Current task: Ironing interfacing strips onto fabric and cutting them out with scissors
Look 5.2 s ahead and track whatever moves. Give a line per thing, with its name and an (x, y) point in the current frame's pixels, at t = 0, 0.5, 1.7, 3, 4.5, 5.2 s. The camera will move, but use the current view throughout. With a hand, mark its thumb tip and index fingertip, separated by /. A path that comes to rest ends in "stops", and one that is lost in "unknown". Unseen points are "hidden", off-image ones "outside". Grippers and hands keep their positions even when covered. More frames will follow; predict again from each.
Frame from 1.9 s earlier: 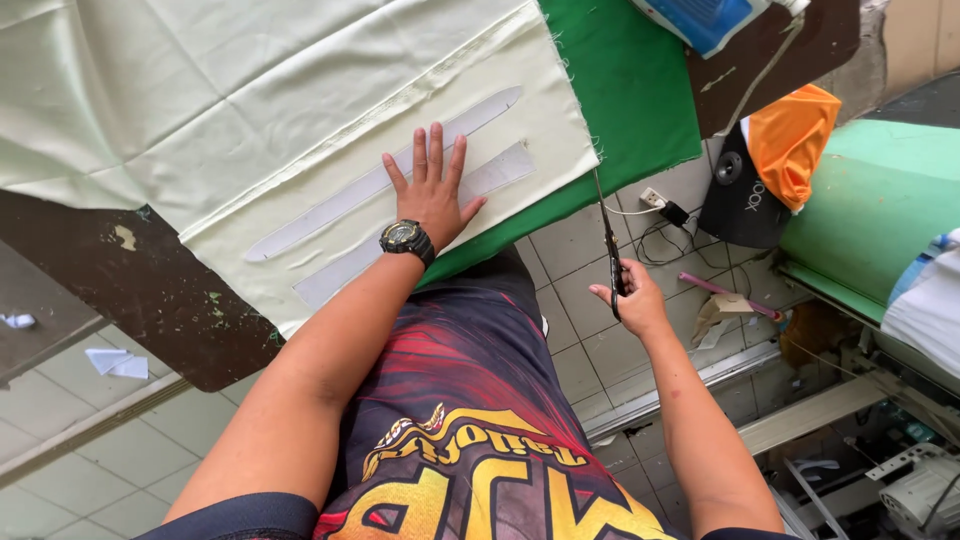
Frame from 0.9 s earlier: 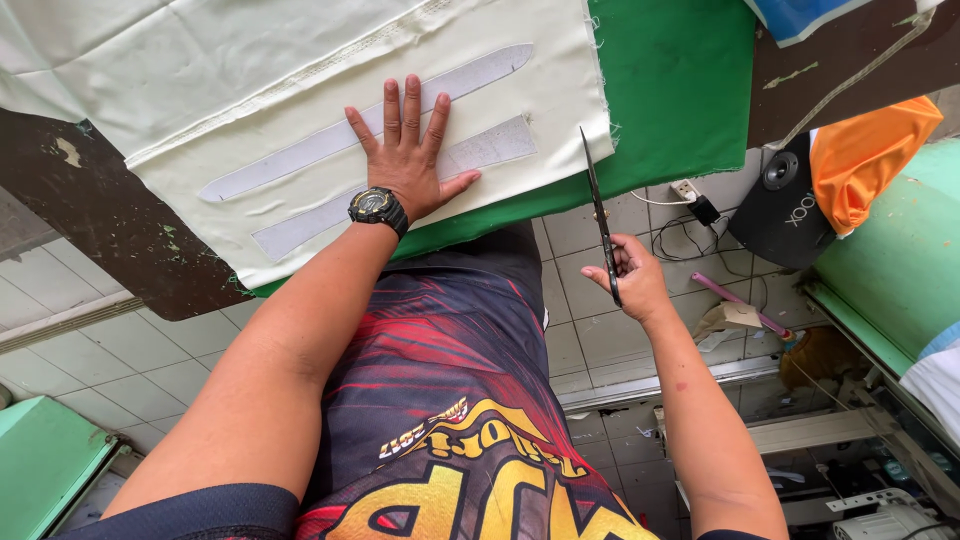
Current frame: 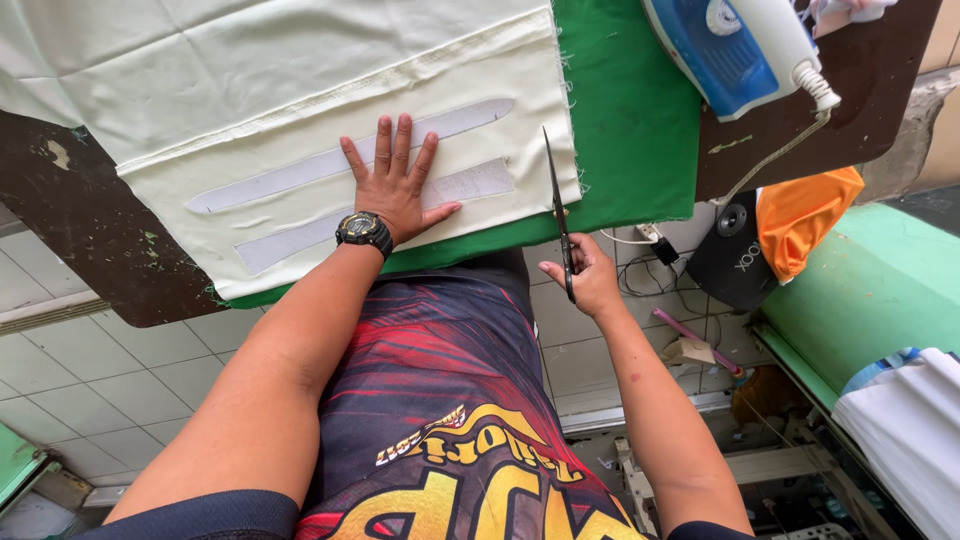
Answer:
black tailor's scissors: (559, 214) (557, 195) (559, 121) (612, 22) (547, 38) (504, 49)
left hand: (457, 207)/(436, 134) (455, 207)/(434, 133) (453, 206)/(435, 134) (575, 79)/(534, 91) (538, 83)/(534, 92) (428, 163)/(403, 166)
right hand: (546, 265)/(563, 240) (544, 247)/(560, 225) (544, 182)/(561, 158) (670, 62)/(683, 20) (615, 62)/(601, 28) (568, 81)/(555, 42)

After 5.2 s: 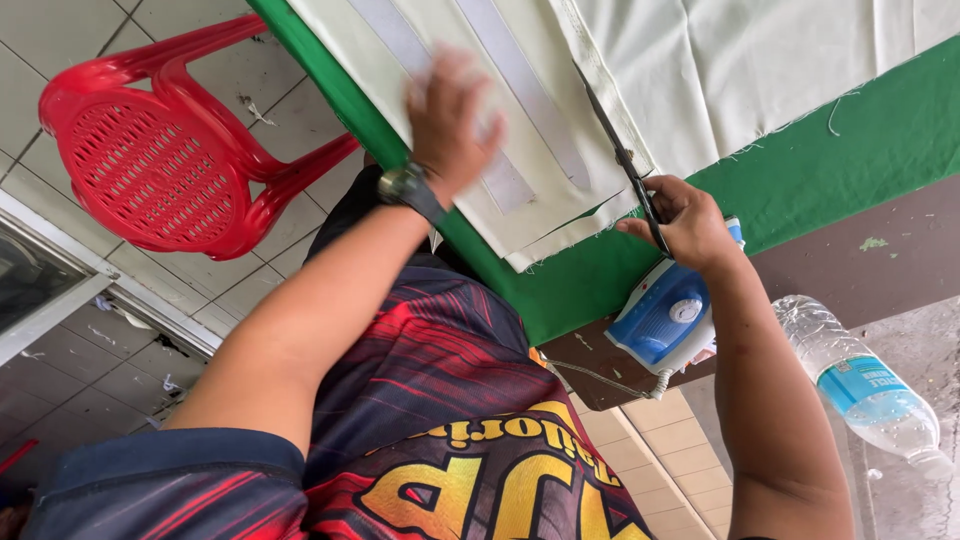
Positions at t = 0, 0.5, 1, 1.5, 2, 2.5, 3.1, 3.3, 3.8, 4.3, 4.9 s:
black tailor's scissors: (624, 158) (606, 130) (592, 103) (581, 76) (547, 18) outside outside outside outside outside outside
right hand: (619, 228)/(638, 200) (603, 204)/(624, 171) (590, 177)/(612, 149) (576, 149)/(598, 119) (543, 102)/(565, 75) (529, 86)/(557, 50) (510, 42)/(533, 14) (487, 7)/outside outside outside outside

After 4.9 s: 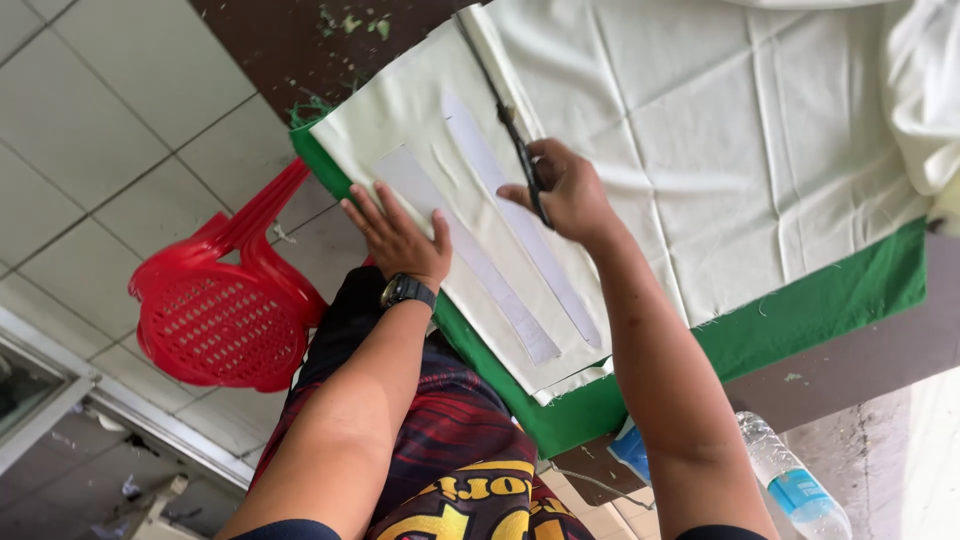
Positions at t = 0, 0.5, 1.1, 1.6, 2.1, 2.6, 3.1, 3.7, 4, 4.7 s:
black tailor's scissors: (507, 117) (595, 348) (598, 406) (599, 424) (607, 423) (606, 412) (606, 409) (595, 385) (589, 374) (574, 344)
left hand: (440, 208)/(380, 181) (440, 207)/(388, 188) (491, 297)/(441, 262) (504, 334)/(470, 295) (528, 383)/(532, 361) (529, 390)/(531, 376) stops
right hand: (507, 192)/(526, 159) (588, 402)/(605, 372) (596, 454)/(610, 425) (599, 471)/(611, 442) (601, 471)/(614, 448) (602, 458)/(612, 433) (606, 454)/(615, 432) (597, 433)/(606, 409) (592, 422)/(600, 399) (576, 391)/(583, 366)

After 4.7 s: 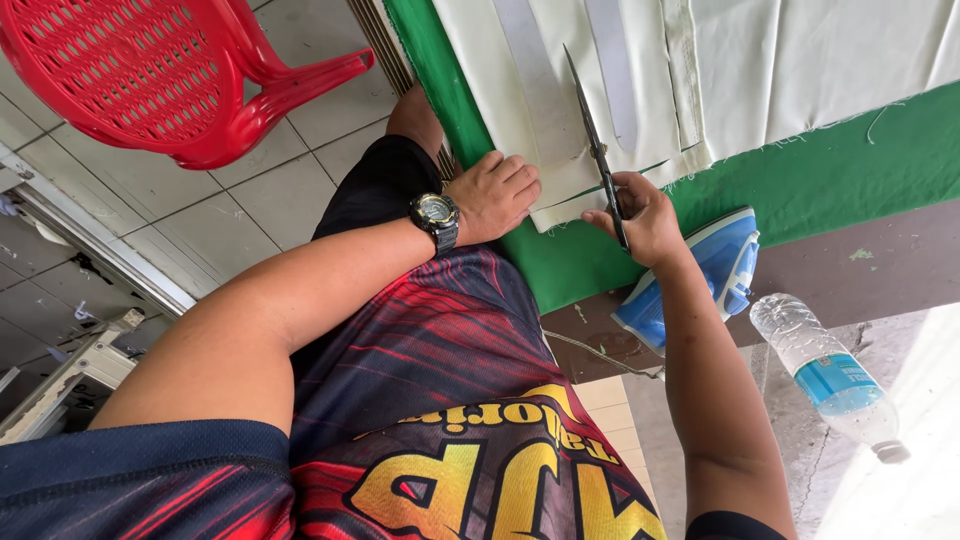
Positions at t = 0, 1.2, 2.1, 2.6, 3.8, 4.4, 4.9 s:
black tailor's scissors: (598, 152) (566, 65) outside outside outside outside outside
left hand: (528, 211)/(536, 185) (532, 81)/outside (525, 61)/outside (529, 56)/outside (523, 69)/outside stops
right hand: (589, 216)/(604, 186) (555, 142)/(576, 116) (523, 70)/(550, 51) (512, 37)/(539, 15) outside outside outside

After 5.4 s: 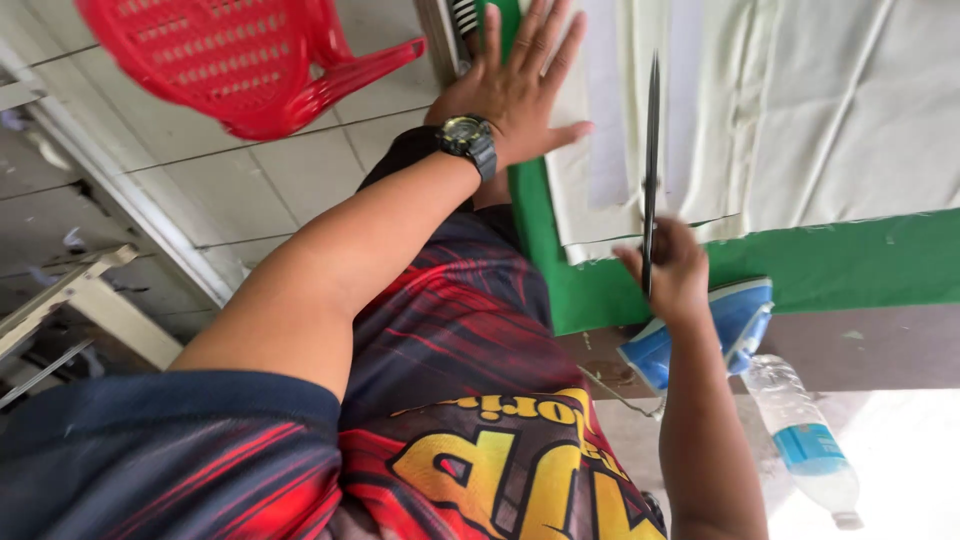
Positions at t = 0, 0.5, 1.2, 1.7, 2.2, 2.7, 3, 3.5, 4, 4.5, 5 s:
black tailor's scissors: (650, 183) (602, 314) (582, 314) (585, 300) (577, 283) (575, 266) (575, 250) (572, 229) (568, 191) (567, 163) (558, 139)
thin cream fabric strip: hidden hidden hidden hidden (562, 226) (559, 217) (558, 210) (553, 201) (546, 175) (541, 170) (535, 160)
left hand: (592, 134)/(583, 28) (539, 262)/(566, 218) (559, 233)/(552, 232) (564, 244)/(560, 243) (563, 245)/(561, 245) (561, 245)/(560, 245) (558, 244)/(558, 242) (552, 246)/(546, 241) (548, 242)/(541, 241) (529, 257)/(538, 260) (533, 252)/(532, 257)
right hand: (616, 249)/(646, 230) (581, 361)/(600, 340) (571, 367)/(585, 345) (568, 351)/(582, 327) (564, 335)/(579, 309) (561, 316)/(577, 292) (557, 301)/(574, 278) (552, 282)/(571, 257) (549, 247)/(568, 224) (544, 225)/(566, 197) (536, 201)/(556, 174)

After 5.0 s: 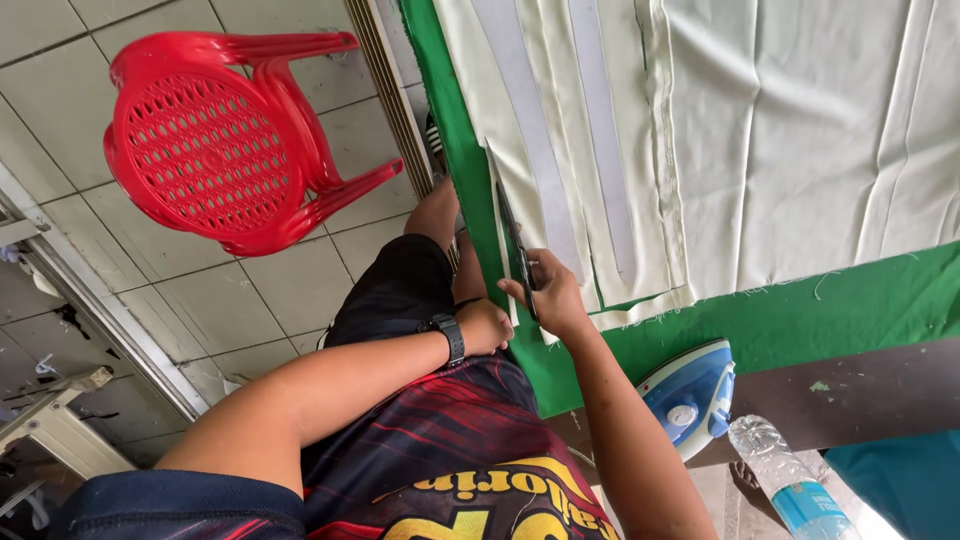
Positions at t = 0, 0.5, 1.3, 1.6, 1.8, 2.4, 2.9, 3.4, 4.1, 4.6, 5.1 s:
black tailor's scissors: (514, 229) (516, 226) (504, 198) (505, 194) (506, 196) (482, 160) (480, 153) (474, 118) (458, 64) (449, 35) outside
thin cream fabric strip: (501, 247) (495, 228) (492, 218) (493, 214) (494, 215) (473, 207) (486, 216) (488, 210) (480, 191) (477, 182) (469, 167)
left hand: (509, 330)/(508, 335) (490, 186)/(483, 186) (483, 196)/(487, 202) (484, 196)/(486, 204) (485, 198)/(485, 208) (469, 200)/(468, 207) (474, 205)/(472, 213) (478, 199)/(480, 213) (479, 206)/(482, 210) (480, 207)/(482, 211) (465, 215)/(461, 223)
right hand: (502, 283)/(517, 258) (505, 283)/(519, 258) (493, 257)/(511, 234) (495, 256)/(512, 232) (498, 252)/(513, 232) (475, 220)/(496, 196) (474, 210)/(490, 186) (460, 184)/(479, 163) (447, 132)/(469, 115) (439, 100)/(463, 84) (430, 68)/(451, 52)

